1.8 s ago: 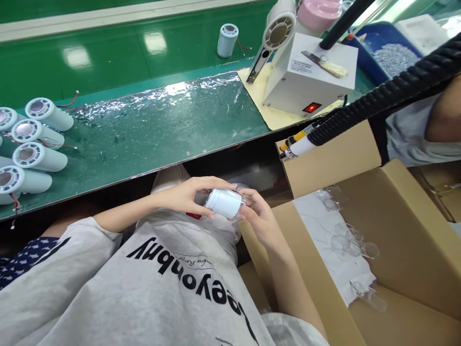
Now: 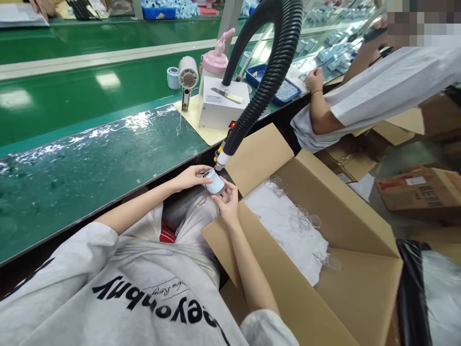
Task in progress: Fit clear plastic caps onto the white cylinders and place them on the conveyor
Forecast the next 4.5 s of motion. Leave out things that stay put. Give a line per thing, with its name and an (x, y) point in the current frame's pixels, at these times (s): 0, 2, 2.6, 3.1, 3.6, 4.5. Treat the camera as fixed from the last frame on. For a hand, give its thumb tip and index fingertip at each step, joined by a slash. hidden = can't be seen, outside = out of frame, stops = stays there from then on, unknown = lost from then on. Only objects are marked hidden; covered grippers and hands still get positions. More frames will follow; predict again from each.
white cylinder with wires: (214, 182) (136, 93) stops
white cylinder with wires: hidden outside (36, 203) (161, 207) (164, 209) (179, 218)
clear plastic cap: (217, 185) (137, 96) stops
clear plastic cap: hidden hidden hidden (200, 218) (171, 278) (188, 220)
left hand: (215, 185)/(217, 171) outside (78, 206)/(68, 186) (162, 189)/(167, 199) (169, 188)/(173, 199) (181, 237)/(187, 210)

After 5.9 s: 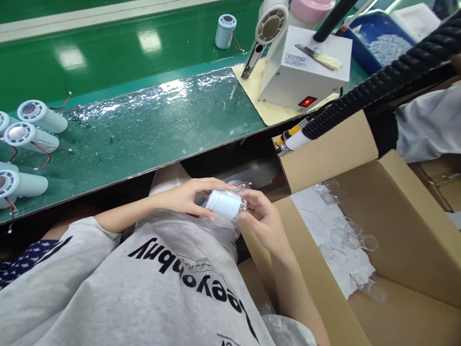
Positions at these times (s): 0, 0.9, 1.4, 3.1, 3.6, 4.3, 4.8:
white cylinder with wires: (224, 204) (224, 207) (225, 205) hidden (164, 37) stops
white cylinder with wires: hidden hidden hidden hidden (39, 126) (184, 184) (211, 187)
clear plastic cap: (237, 207) (234, 210) (234, 208) hidden (163, 41) stops
clear plastic cap: hidden hidden hidden hidden hidden (216, 187) (226, 194)
right hand: (235, 212)/(236, 195) (244, 191)/(230, 203) (242, 188)/(220, 217) unknown

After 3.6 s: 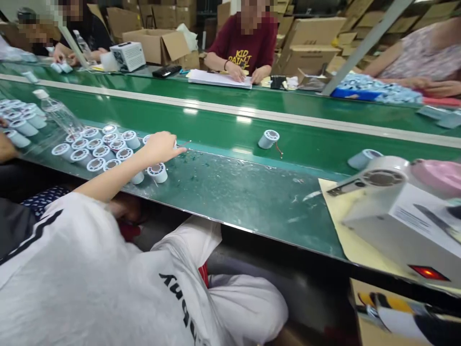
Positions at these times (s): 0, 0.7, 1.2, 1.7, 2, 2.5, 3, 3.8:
white cylinder with wires: (170, 147) (227, 247) (250, 270) (255, 278) (253, 287) (253, 294) (252, 296) (252, 301)
clear plastic cap: hidden (257, 277) (261, 293) (268, 297) (268, 307) (268, 313) (265, 313) (263, 316)
left hand: (188, 150)/(177, 149) (242, 237)/(240, 244) (256, 299)/(267, 275) (249, 297)/(274, 276) (245, 306)/(277, 283) (242, 313)/(281, 298) (241, 315)/(281, 301) (237, 317)/(281, 309)

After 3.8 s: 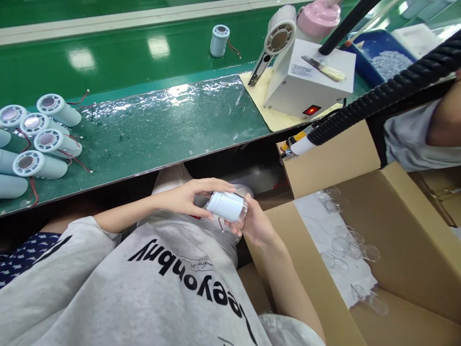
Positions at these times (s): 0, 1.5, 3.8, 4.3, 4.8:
white cylinder with wires: (226, 206) (229, 202) (181, 44) stops
white cylinder with wires: (40, 164) (40, 164) (40, 164) (40, 164) (127, 112)
white cylinder with wires: (58, 143) (58, 143) (99, 156) (161, 109) (166, 103)
clear plastic cap: (236, 209) (234, 204) (180, 49) stops
clear plastic cap: hidden hidden hidden (250, 199) (277, 206)
left hand: (216, 222)/(239, 194) (217, 217)/(235, 184) (114, 163)/(121, 155) (173, 121)/(177, 108) (158, 127)/(137, 115)
right hand: (241, 190)/(224, 208) (230, 219)/(229, 197) unknown

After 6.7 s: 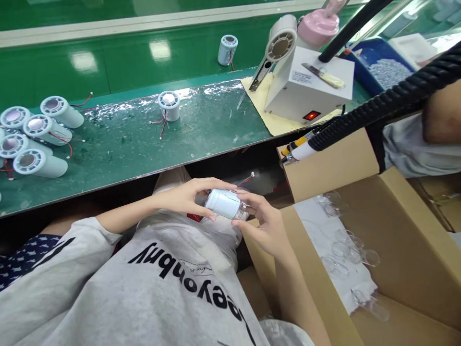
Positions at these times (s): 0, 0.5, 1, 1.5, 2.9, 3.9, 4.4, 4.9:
white cylinder with wires: (224, 203) (224, 204) (225, 205) (226, 208) (227, 209) (188, 51) (225, 60) (225, 60)
white cylinder with wires: (169, 106) (169, 106) (169, 106) (169, 106) (169, 106) (169, 106) (164, 111) (170, 133)
clear plastic cap: (238, 208) (237, 207) (235, 209) (235, 211) (231, 212) (189, 55) (224, 64) (224, 64)
left hand: (218, 224)/(240, 192) (218, 224)/(240, 192) (217, 224)/(241, 194) (216, 226)/(241, 197) (215, 222)/(232, 188) (199, 69)/(192, 57) (157, 128)/(171, 129) (172, 113)/(180, 134)
right hand: (230, 218)/(234, 199) (236, 215)/(236, 196) (242, 202)/(235, 199) (248, 195)/(229, 205) (230, 222)/(226, 198) unknown

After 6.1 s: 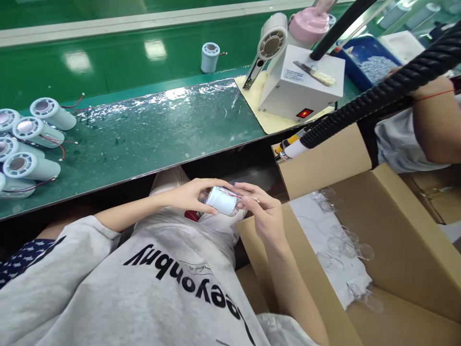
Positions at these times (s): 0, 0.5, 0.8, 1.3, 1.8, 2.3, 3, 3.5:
white cylinder with wires: (223, 201) (222, 205) (221, 207) stops
clear plastic cap: (238, 205) (236, 209) (235, 212) (235, 212) (234, 215) stops
left hand: (220, 216)/(234, 190) (215, 223)/(238, 190) (214, 226)/(238, 193) (213, 227)/(238, 195) (212, 230)/(237, 192) (212, 231)/(235, 193) (211, 233)/(234, 202) (212, 229)/(235, 192)
right hand: (237, 199)/(234, 205) (228, 220)/(233, 201) (227, 223)/(234, 201) (230, 222)/(233, 200) (226, 229)/(234, 204) (225, 229)/(233, 206) (236, 219)/(231, 205) (241, 205)/(228, 208)

